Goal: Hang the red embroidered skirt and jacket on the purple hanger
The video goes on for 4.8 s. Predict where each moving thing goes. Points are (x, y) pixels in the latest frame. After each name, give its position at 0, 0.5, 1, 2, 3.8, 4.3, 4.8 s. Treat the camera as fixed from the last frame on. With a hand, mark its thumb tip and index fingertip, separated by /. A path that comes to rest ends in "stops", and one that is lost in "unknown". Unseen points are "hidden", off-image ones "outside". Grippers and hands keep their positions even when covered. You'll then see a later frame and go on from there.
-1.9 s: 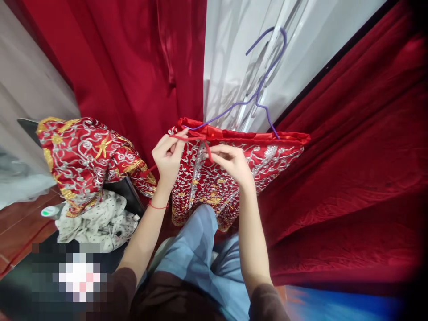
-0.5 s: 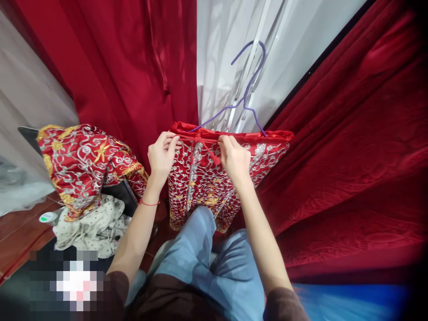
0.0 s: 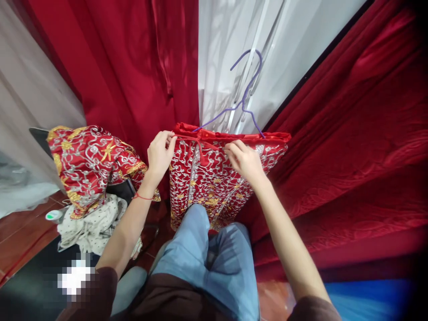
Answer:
red embroidered skirt: (217, 180) (216, 182) (221, 184) (214, 184) (230, 182) (238, 177) (208, 183)
red and gold embroidered jacket: (92, 163) (92, 163) (92, 163) (92, 163) (170, 202) (157, 182) (147, 166)
left hand: (176, 137)/(175, 134) (183, 135)/(183, 128) (179, 121)/(180, 119) (151, 173)/(158, 173) unknown
right hand: (230, 149)/(226, 145) (276, 151)/(278, 146) (292, 150)/(301, 154) (275, 142)/(278, 133) (180, 147)/(182, 153) (187, 125)/(194, 116) (189, 147)/(199, 146)

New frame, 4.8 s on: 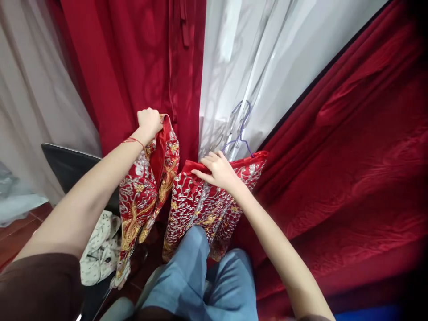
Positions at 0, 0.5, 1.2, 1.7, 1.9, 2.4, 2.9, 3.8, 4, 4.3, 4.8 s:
red embroidered skirt: (207, 203) (213, 199) (216, 201) (214, 203) (217, 200) (215, 205) (214, 207) (216, 214) (218, 209) (216, 220) (216, 220)
red and gold embroidered jacket: (147, 183) (152, 211) (204, 145) (197, 142) (168, 166) (160, 177) (154, 175) (160, 170) (188, 147) (217, 149) (202, 142)
left hand: (164, 122)/(157, 119) (196, 140)/(202, 142) (195, 143)/(194, 138) unknown
right hand: (192, 170)/(200, 169) (246, 160)/(249, 163) (228, 156)/(232, 162) (230, 159)/(228, 162) (230, 160)/(229, 163) (228, 162)/(233, 166) (231, 158)/(236, 164) (246, 160)/(246, 166) (258, 154)/(259, 161) (273, 155)/(282, 164) (256, 164)/(259, 171)

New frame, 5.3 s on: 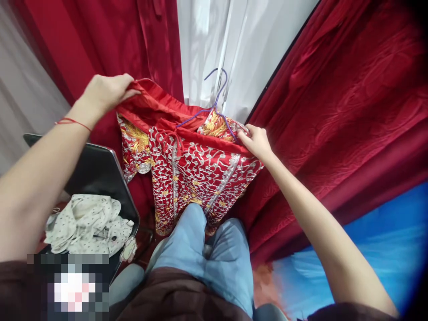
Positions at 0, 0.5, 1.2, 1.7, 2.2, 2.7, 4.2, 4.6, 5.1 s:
red embroidered skirt: (201, 177) (199, 179) (194, 177) (193, 180) (196, 183) (197, 184) (211, 196) stops
red and gold embroidered jacket: (157, 116) (168, 136) (152, 131) (138, 148) (157, 148) (154, 157) (183, 139) (181, 145) (184, 145)
left hand: (140, 98)/(133, 89) (165, 155)/(165, 149) (132, 123)/(144, 132) (118, 128)/(104, 134) (155, 172)/(155, 169) (146, 160)/(140, 159) (232, 124)/(233, 120) (235, 125)/(230, 129) (233, 123)/(228, 130)
right hand: (239, 131)/(243, 139) (226, 143)/(241, 138) (225, 142)/(240, 140) (225, 141)/(237, 141) (228, 143)/(239, 141) (227, 141)/(237, 141) (254, 131)/(262, 137) (241, 133)/(253, 136) (226, 131)/(231, 141)

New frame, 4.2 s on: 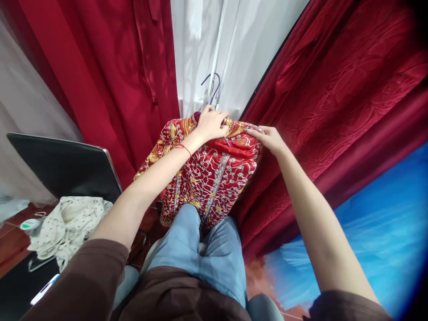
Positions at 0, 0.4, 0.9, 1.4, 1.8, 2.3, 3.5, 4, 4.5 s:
red and gold embroidered jacket: (177, 138) (175, 144) (177, 144) (179, 144) (179, 145) (180, 149) (188, 156) (199, 161) (199, 159)
left hand: (223, 124)/(224, 121) (226, 125)/(222, 129) (225, 124)/(220, 130) (226, 126)/(220, 132) (231, 126)/(225, 130) (233, 157)/(232, 142) unknown
right hand: (244, 132)/(251, 137) (232, 133)/(243, 136) (218, 131)/(223, 140) (241, 148)/(241, 148) (254, 149)/(254, 150) (246, 161)/(249, 167) (224, 166)/(220, 179) (206, 183)/(208, 191) (211, 186)/(214, 192)

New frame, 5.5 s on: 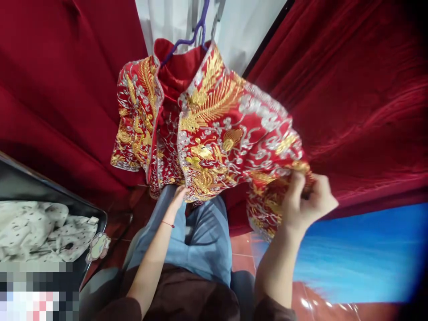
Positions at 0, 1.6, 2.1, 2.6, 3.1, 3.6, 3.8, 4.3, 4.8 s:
red and gold embroidered jacket: (194, 134) (190, 146) (185, 141) (183, 140) (187, 134) (191, 136) (191, 136) (190, 134) (189, 140)
left hand: (190, 188)/(191, 187) (174, 194)/(175, 195) (188, 204)/(188, 206) (106, 111)/(97, 96) (93, 76)/(83, 51) (165, 107)/(135, 74) (182, 159)/(156, 140) (168, 186)/(167, 184) (178, 193)/(178, 190)
right hand: (295, 173)/(291, 178) (168, 188)/(170, 185) (178, 203)/(181, 200) (182, 191)/(181, 191) (191, 185)/(188, 185) (186, 190)/(189, 192) (192, 189)/(193, 191) (198, 193)/(197, 194) (193, 195)/(192, 200)

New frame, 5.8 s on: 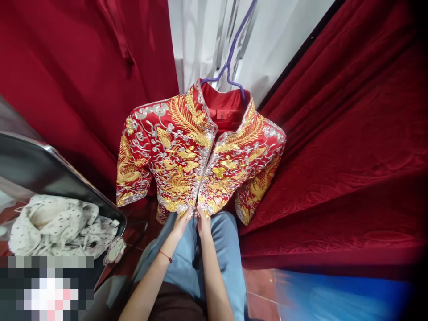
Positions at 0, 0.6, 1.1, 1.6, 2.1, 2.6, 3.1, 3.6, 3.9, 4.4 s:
right hand: (197, 206)/(198, 207) (196, 211)/(197, 210) (198, 211)/(200, 209) (195, 211)/(197, 209) (194, 212)/(195, 212) (197, 210)/(198, 211) (194, 208)/(192, 218) (199, 207)/(196, 219) (201, 207)/(200, 215) (194, 210)/(195, 215)

